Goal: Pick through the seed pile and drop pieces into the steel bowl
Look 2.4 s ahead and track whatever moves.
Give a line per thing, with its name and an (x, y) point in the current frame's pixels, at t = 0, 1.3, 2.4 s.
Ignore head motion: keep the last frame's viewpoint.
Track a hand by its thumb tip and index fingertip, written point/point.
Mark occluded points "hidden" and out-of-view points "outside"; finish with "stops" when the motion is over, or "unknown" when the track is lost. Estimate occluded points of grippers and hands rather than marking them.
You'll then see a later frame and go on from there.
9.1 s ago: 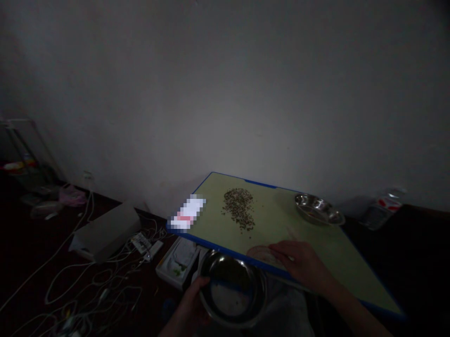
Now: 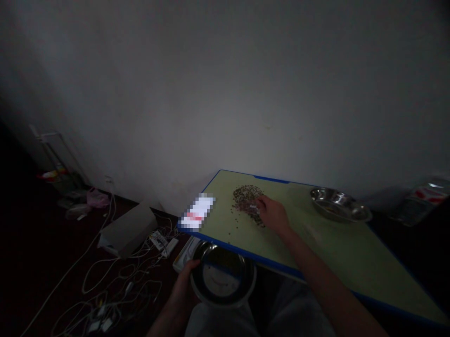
clear plastic lid: (255, 208) (243, 219) (239, 240)
right hand: (257, 202)/(256, 203) (254, 219)/(249, 219) (255, 239)/(246, 236)

